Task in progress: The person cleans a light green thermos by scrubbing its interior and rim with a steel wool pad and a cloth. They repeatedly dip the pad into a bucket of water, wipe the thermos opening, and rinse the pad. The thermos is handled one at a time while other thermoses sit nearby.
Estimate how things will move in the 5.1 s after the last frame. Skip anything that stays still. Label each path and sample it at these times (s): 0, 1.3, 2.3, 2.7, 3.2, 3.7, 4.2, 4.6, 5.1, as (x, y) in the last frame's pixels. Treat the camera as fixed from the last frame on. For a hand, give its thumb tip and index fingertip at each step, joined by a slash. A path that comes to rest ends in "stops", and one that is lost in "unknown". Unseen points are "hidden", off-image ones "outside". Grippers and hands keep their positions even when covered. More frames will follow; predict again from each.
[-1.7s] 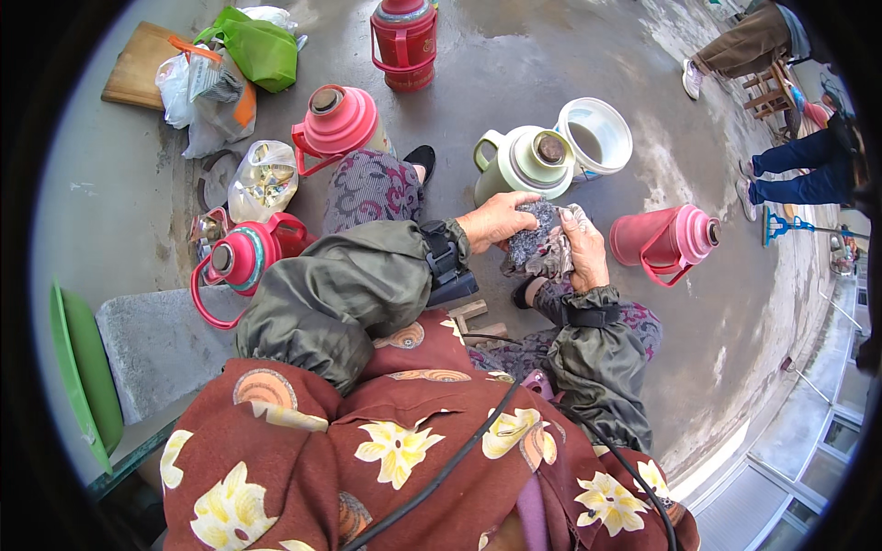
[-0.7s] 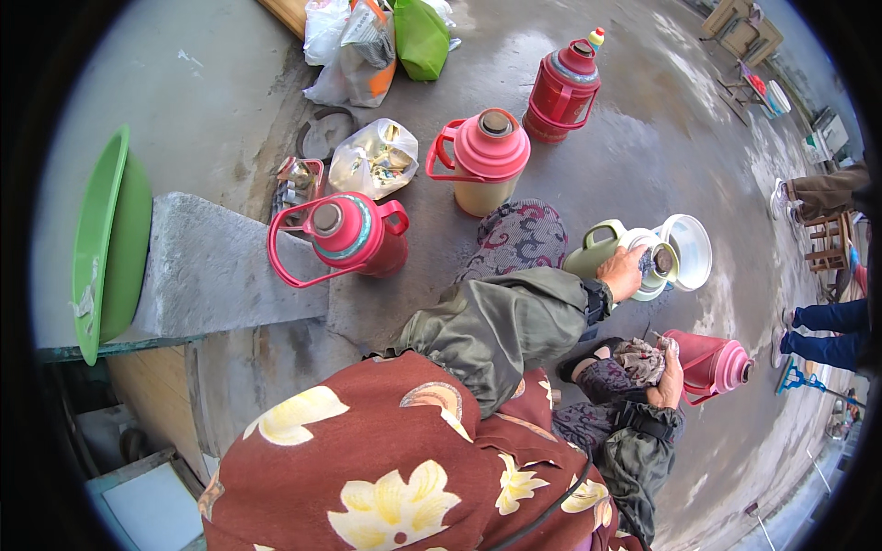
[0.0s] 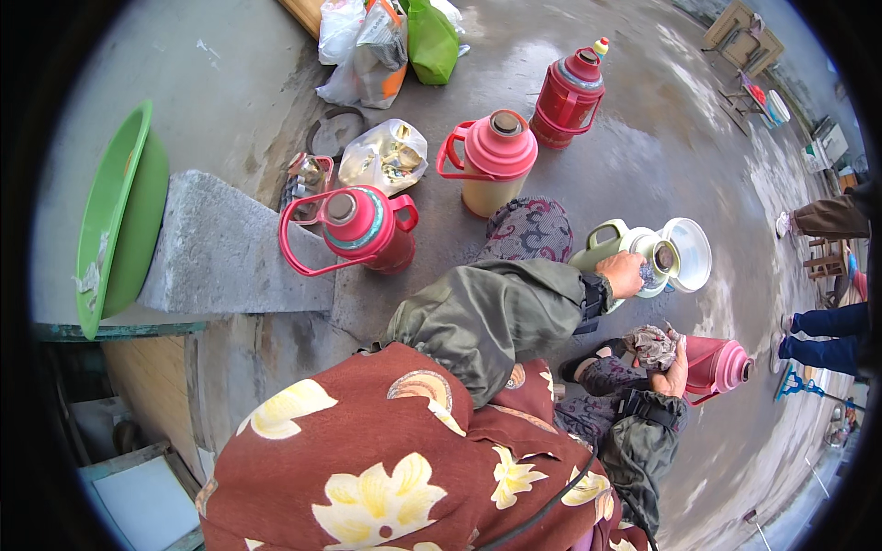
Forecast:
light green thermos: (628, 251) (632, 271) (625, 277) (625, 270) (634, 273) (636, 274) (636, 274) (632, 276) (634, 267)
steel wool pad: (645, 273) (639, 231) (669, 253) (629, 229) (620, 246) (634, 254) (637, 254) (633, 251) (631, 244)
patterned gray cloth: (652, 344) (668, 288) (663, 285) (656, 279) (662, 289) (676, 285) (647, 318) (677, 285) (652, 291)
left hand: (635, 278)/(643, 265) (642, 235)/(644, 214) (663, 252)/(673, 248) (641, 228)/(637, 217) (625, 251)/(636, 238) (627, 271)/(648, 248) (633, 268)/(647, 245) (629, 266)/(640, 241) (628, 262)/(639, 236)
right hand: (681, 337)/(669, 330) (661, 286)/(672, 281) (662, 277)/(663, 272) (657, 271)/(658, 268) (665, 282)/(662, 276) (682, 274)/(680, 269) (650, 313)/(649, 305) (674, 287)/(680, 280) (629, 286)/(646, 289)

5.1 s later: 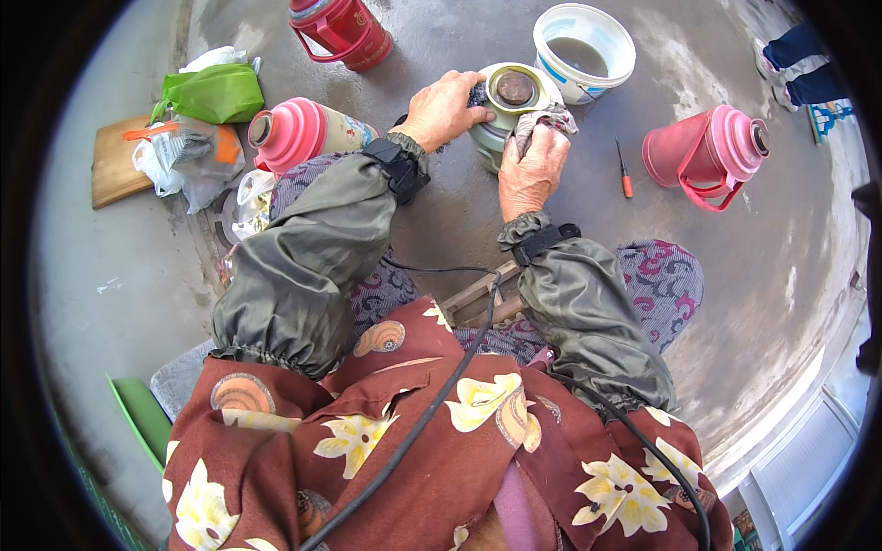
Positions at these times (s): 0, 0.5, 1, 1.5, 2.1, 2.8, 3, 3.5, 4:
light green thermos: (511, 110) (503, 119) (502, 118) (502, 117) (506, 114) (529, 114) (515, 116) (522, 113) (513, 115)
steel wool pad: (477, 95) (439, 94) (407, 83) (512, 102) (521, 118) (492, 71) (475, 115) hidden hidden
patterned gray cloth: (543, 124) (545, 127) (516, 131) (581, 103) (583, 113) (581, 122) (575, 120) (571, 120) (568, 118)
left hand: (489, 115)/(481, 78) (433, 85)/(428, 78) (399, 84)/(383, 76) (518, 117)/(506, 99) (528, 137)/(526, 118) (491, 86)/(494, 71) (469, 122)/(472, 108) (490, 76)/(495, 70) (482, 78)/(489, 71)
right hand: (510, 140)/(530, 128) (539, 122)/(555, 116) (523, 144)/(514, 127) (578, 94)/(582, 80) (576, 96)/(578, 82) (576, 106)/(574, 88) (571, 104)/(570, 86) (566, 106)/(564, 86) (562, 105)/(562, 88)

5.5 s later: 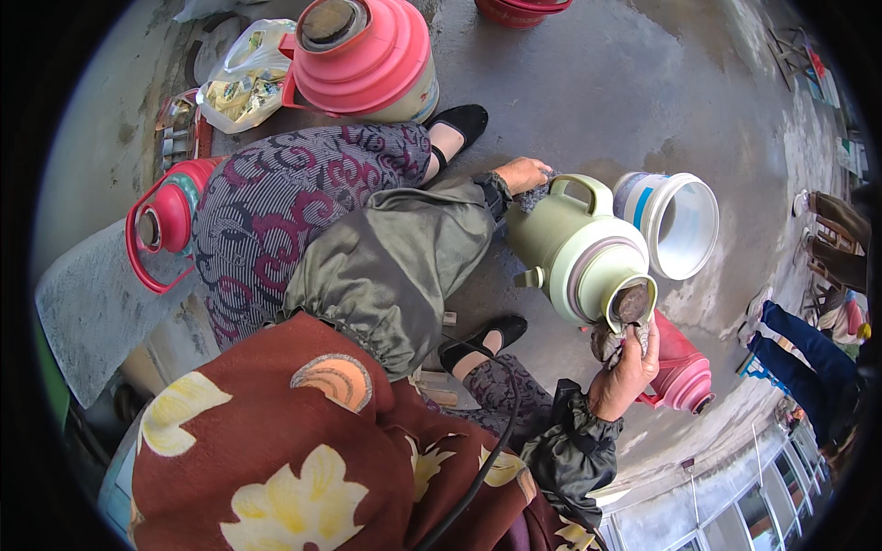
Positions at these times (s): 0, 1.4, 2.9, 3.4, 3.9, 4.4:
light green thermos: (579, 248) (581, 258) (592, 262) (589, 262) (572, 270) (580, 273)
steel wool pad: (533, 191) (566, 190) (602, 185) (619, 187) (520, 246) (509, 208)
patterned gray cloth: (613, 342) (621, 327) (618, 312) (623, 308) (613, 311) (569, 280)
left hand: (546, 181)/(549, 180) (560, 199)/(557, 181) (592, 199)/(597, 190) (609, 193)/(616, 186) (522, 247)/(526, 227) (537, 214)/(538, 175)
right hand: (630, 328)/(645, 307) (635, 312)/(646, 292) (629, 303)/(640, 279) (634, 298)/(642, 276) (619, 313)/(638, 300) (574, 290)/(600, 274)

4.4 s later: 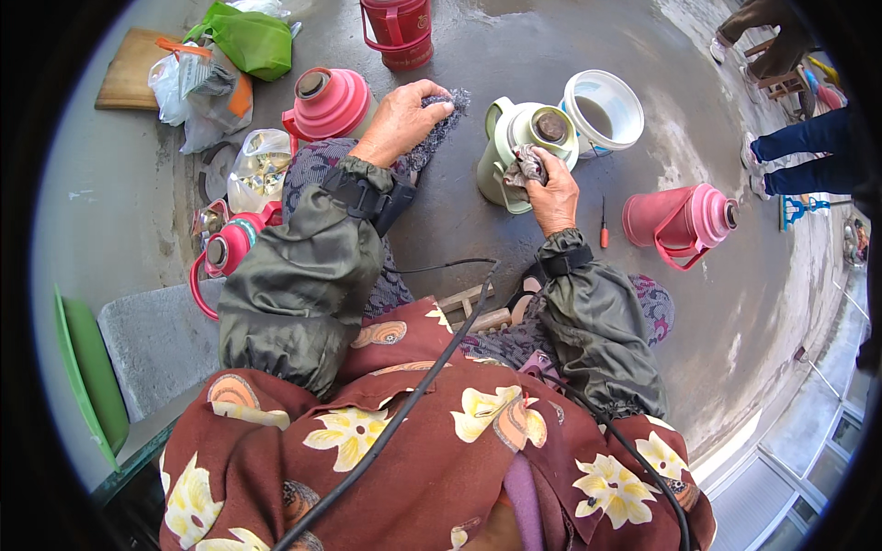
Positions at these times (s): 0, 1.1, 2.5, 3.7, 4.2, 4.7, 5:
light green thermos: (521, 149) (548, 147) (539, 143) (528, 145) (528, 145) (529, 153) (538, 147)
steel wool pad: (438, 121) (518, 207) (537, 178) (550, 135) (539, 157) (555, 132) (508, 210)
patterned gray cloth: (525, 167) (532, 188) (555, 179) (561, 134) (555, 141) (567, 112) (556, 209)
left hand: (449, 109)/(444, 100) (518, 176)/(513, 176) (520, 150)/(526, 90) (514, 142)/(535, 99) stops
right hand: (533, 171)/(542, 149) (527, 197)/(534, 180) (541, 171)/(547, 178) (541, 143)/(555, 139) (541, 149)/(549, 140) (555, 126)/(555, 111) (510, 200)/(511, 187)

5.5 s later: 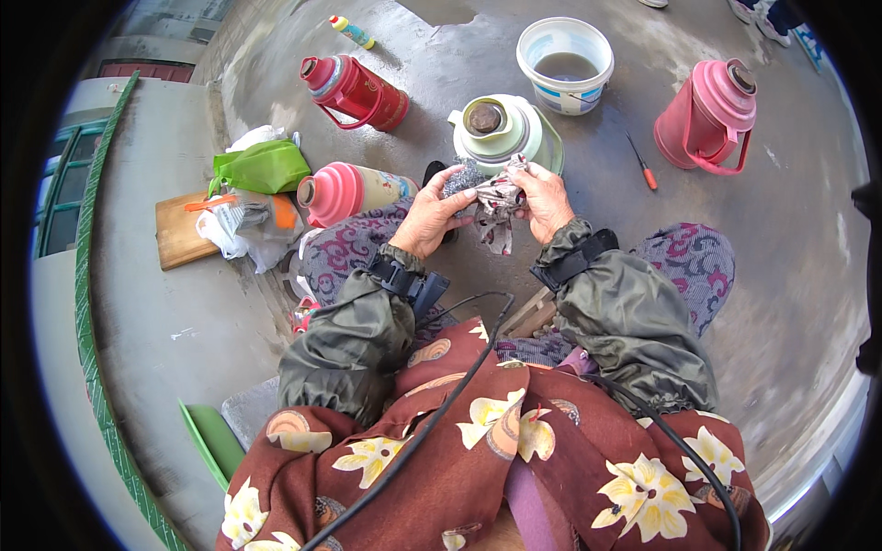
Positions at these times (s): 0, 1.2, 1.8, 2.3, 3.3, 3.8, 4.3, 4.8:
light green thermos: (499, 135) (509, 138) (516, 147) (503, 158) (507, 162) (510, 153) (511, 146) (511, 144)
steel wool pad: (463, 185) (469, 120) (466, 134) (503, 237) (535, 245) (540, 235) (562, 211) (645, 151)
patterned gray cloth: (500, 202) (511, 142) (552, 189) (565, 213) (624, 72) (591, 87) stops
left hand: (469, 191)/(462, 170) (484, 146)/(477, 90) (483, 157)/(472, 97) (510, 222)/(495, 218) (537, 225)/(542, 228) (531, 206)/(546, 220) (542, 190)/(554, 200) (562, 177)/(575, 185)
right hand: (514, 165)/(504, 166) (518, 152)/(531, 133) (562, 182)/(566, 176) (576, 205)/(578, 202) (648, 88)/(635, 76) (608, 130)/(614, 125) (565, 216)/(572, 201) (652, 158)/(660, 146)

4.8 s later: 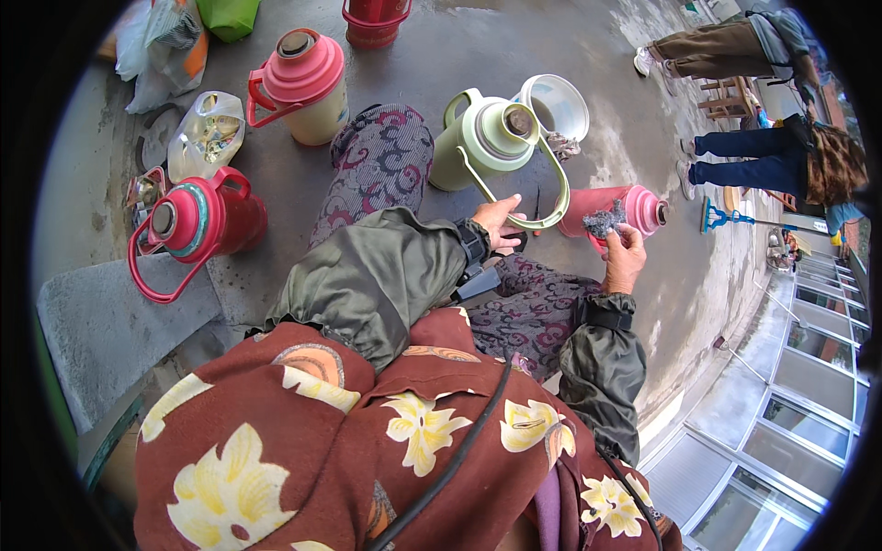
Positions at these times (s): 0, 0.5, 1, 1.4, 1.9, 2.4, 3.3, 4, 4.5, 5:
light green thermos: (484, 142) (486, 156) (489, 160) (490, 160) (493, 163) (492, 164) (490, 159) (493, 158) (493, 159) (491, 150)
steel wool pad: (604, 222) (552, 242) (553, 211) (538, 247) (542, 236) (545, 231) hidden (549, 226) (554, 227) hidden
left hand: (521, 198)/(517, 208) (523, 236)/(524, 237) (513, 240)/(515, 241) (511, 240)/(513, 241) (507, 244)/(510, 243) (512, 243)/(514, 243) (516, 241)/(519, 242) (512, 241)/(516, 241) (514, 237)/(517, 240) (503, 236)/(505, 237)
right hand: (608, 229)/(616, 225) (537, 244)/(560, 237) (542, 216)/(561, 208) (527, 247)/(549, 242) (536, 228)/(557, 234) (540, 225)/(559, 225) (557, 174)/(569, 169) (539, 227)/(562, 223) (547, 210)/(567, 214) (544, 181)/(554, 176)

